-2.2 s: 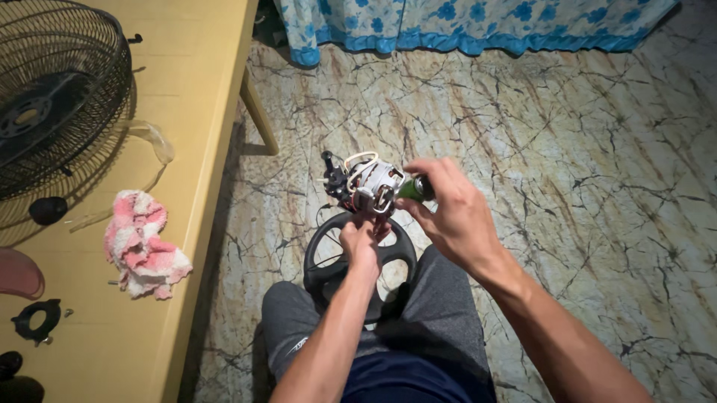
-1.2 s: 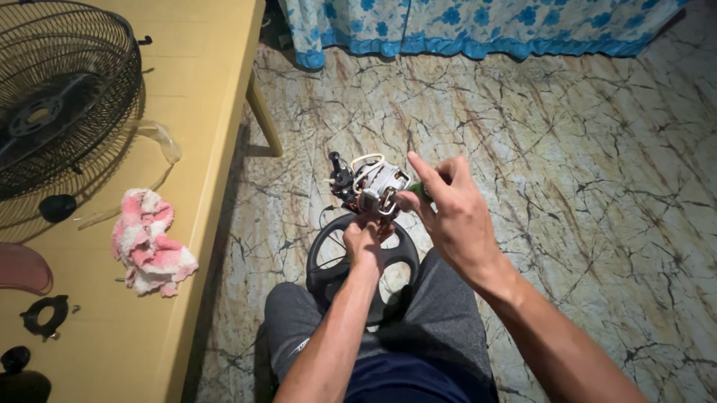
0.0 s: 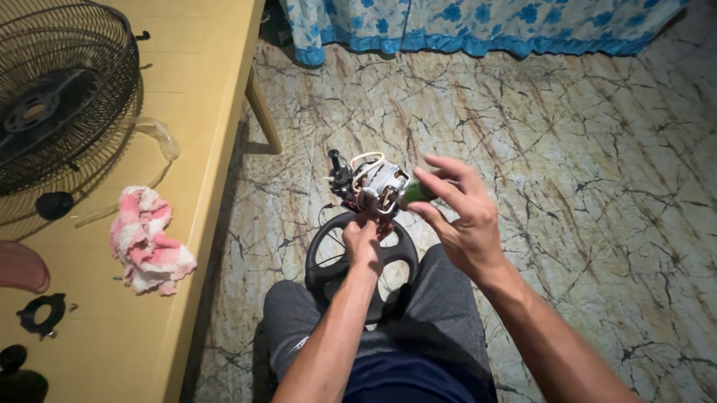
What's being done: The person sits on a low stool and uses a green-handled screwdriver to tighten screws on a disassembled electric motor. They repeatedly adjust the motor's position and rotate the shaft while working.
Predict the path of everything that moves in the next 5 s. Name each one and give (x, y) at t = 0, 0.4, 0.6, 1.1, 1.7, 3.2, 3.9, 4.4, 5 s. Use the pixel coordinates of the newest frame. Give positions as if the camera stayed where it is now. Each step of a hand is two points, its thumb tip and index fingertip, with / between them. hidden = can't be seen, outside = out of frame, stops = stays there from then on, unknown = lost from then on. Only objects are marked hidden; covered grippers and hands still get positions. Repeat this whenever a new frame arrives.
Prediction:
right hand: (411, 208)/(417, 172) (423, 205)/(423, 168) (410, 202)/(424, 171) (415, 206)/(431, 168) (409, 206)/(424, 167) (415, 207)/(421, 167) stops

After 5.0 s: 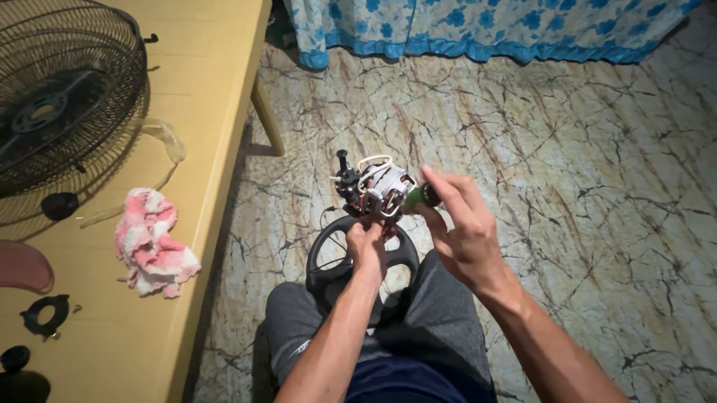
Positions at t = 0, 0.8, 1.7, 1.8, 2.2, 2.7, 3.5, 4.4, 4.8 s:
right hand: (418, 208)/(420, 171) (420, 212)/(418, 173) (415, 209)/(426, 171) (422, 203)/(431, 168) (422, 211)/(433, 171) (430, 206)/(437, 169) (415, 210)/(415, 170) stops

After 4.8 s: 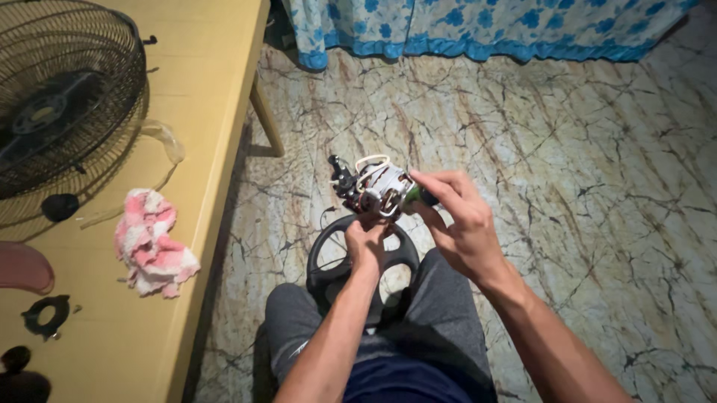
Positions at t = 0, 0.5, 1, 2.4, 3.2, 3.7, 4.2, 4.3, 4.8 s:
right hand: (417, 208)/(413, 172) (407, 208)/(414, 169) (410, 208)/(404, 173) (415, 207)/(424, 166) (421, 202)/(427, 168) (416, 203)/(421, 172) (408, 208)/(420, 167) (412, 202)/(421, 165) (418, 211)/(420, 173)

